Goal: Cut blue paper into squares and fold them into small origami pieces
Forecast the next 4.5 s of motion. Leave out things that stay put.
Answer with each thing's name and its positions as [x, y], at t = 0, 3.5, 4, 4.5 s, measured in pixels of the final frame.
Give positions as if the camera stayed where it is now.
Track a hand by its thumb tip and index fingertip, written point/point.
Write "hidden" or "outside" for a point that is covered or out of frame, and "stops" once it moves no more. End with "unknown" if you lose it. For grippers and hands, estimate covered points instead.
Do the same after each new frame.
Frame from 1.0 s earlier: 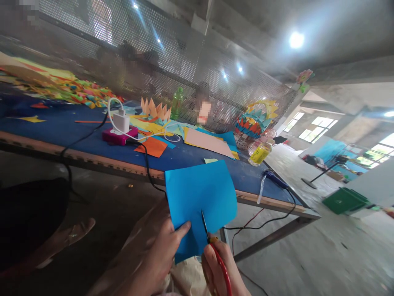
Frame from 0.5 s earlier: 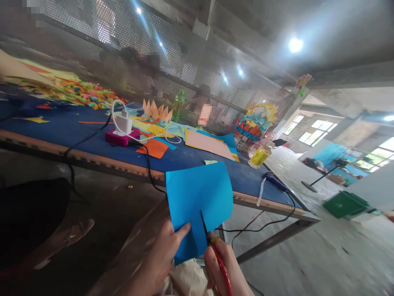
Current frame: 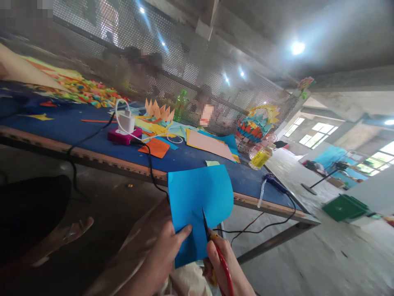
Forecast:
blue paper sheet: [196, 209] [195, 220] [195, 223] [195, 224]
left hand: [197, 219]/[194, 218] [195, 200]/[193, 201] [195, 204]/[192, 210] [196, 205]/[191, 214]
right hand: [207, 240]/[201, 251] [208, 237]/[202, 246] [204, 231]/[204, 246] [202, 233]/[204, 248]

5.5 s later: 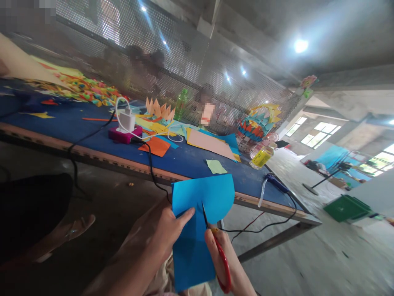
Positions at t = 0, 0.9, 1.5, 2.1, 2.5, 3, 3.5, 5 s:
blue paper sheet: [195, 227] [195, 230] [194, 232] [195, 235] [195, 235] [194, 236] [194, 236] [201, 171]
red and yellow scissors: [210, 228] [210, 227] [210, 225] [211, 222] [210, 222] [211, 225] [210, 228] [214, 152]
left hand: [196, 207]/[193, 213] [199, 208]/[197, 213] [199, 209]/[198, 216] [201, 211]/[201, 216] [201, 211]/[201, 214] [201, 212]/[202, 214] [197, 204]/[199, 204] [188, 134]/[188, 137]
right hand: [203, 229]/[204, 244] [202, 229]/[203, 243] [204, 226]/[198, 237] [205, 222]/[205, 238] [204, 221]/[204, 237] [201, 225]/[199, 233] [201, 229]/[205, 244] [205, 145]/[216, 158]

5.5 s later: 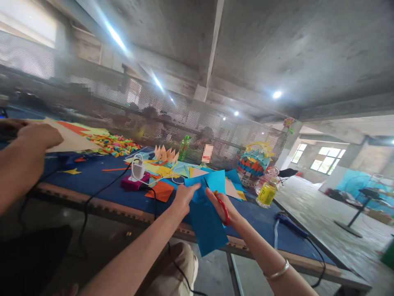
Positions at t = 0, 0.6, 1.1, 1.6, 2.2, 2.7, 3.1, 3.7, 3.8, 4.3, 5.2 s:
blue paper sheet: [207, 216] [207, 217] [205, 220] [206, 223] [207, 224] [205, 228] [198, 235] [183, 251] [183, 261] [181, 274] [186, 275]
blue paper piece: hidden hidden hidden hidden hidden [225, 230] [224, 232] [211, 211] stops
red and yellow scissors: [215, 194] [214, 195] [213, 196] [212, 194] [212, 195] [209, 196] [209, 196] [237, 200] [243, 204] [251, 220] [251, 220]
right hand: [206, 190]/[218, 203] [206, 191]/[218, 206] [204, 194]/[217, 209] [205, 191]/[215, 205] [205, 191]/[217, 205] [201, 194]/[214, 208] [201, 193]/[214, 207] [232, 203]/[237, 204] [240, 207]/[244, 207] [226, 215]/[229, 201] [227, 220]/[228, 207]

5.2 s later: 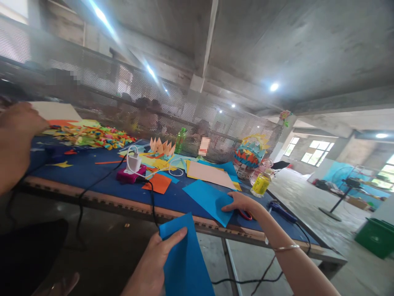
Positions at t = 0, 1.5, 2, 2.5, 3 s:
blue paper sheet: [185, 261] [201, 203] [209, 189] stops
blue paper piece: [209, 200] [236, 180] [238, 179] hidden hidden
left hand: [188, 227]/[187, 223] [188, 180]/[190, 174] [193, 175]/[191, 170] [195, 191]/[190, 178] [194, 191]/[188, 184]
right hand: [223, 209]/[224, 197] [233, 202]/[232, 201] [225, 203]/[221, 199] [224, 203]/[222, 200] [218, 199]/[217, 192]

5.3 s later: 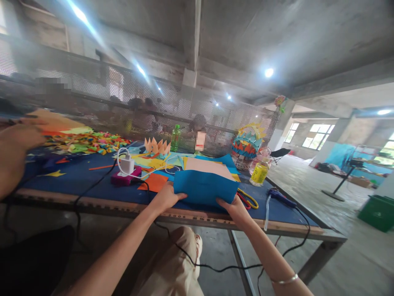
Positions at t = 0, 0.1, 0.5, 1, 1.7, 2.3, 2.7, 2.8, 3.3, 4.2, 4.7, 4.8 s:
blue paper sheet: [205, 188] [205, 187] [210, 204] [210, 232] [213, 244] [216, 246] [206, 227] [197, 220] [202, 171] [188, 146] [192, 146] [192, 146]
red and yellow scissors: [245, 198] [245, 198] [245, 198] [245, 198] [245, 198] [245, 198] [245, 198] [245, 198] [240, 192] [216, 172] [211, 174] [211, 174]
right hand: [216, 196]/[215, 190] [216, 197]/[215, 191] [225, 222]/[219, 218] [217, 252]/[214, 254] [211, 273]/[206, 277] [209, 274]/[205, 278] [212, 258]/[208, 261] [222, 242]/[216, 251] [239, 187]/[240, 186] [210, 167]/[211, 172] [206, 171]/[206, 174] [205, 172]/[205, 174]

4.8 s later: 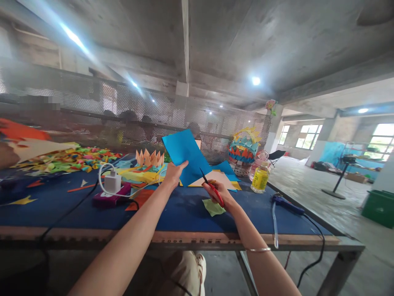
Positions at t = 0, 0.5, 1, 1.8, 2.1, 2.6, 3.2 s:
left hand: [190, 160]/[186, 159] [190, 160]/[185, 157] [191, 160]/[186, 157] [192, 161]/[187, 158] [192, 161]/[187, 159] [194, 163]/[191, 162] [197, 164]/[192, 167]

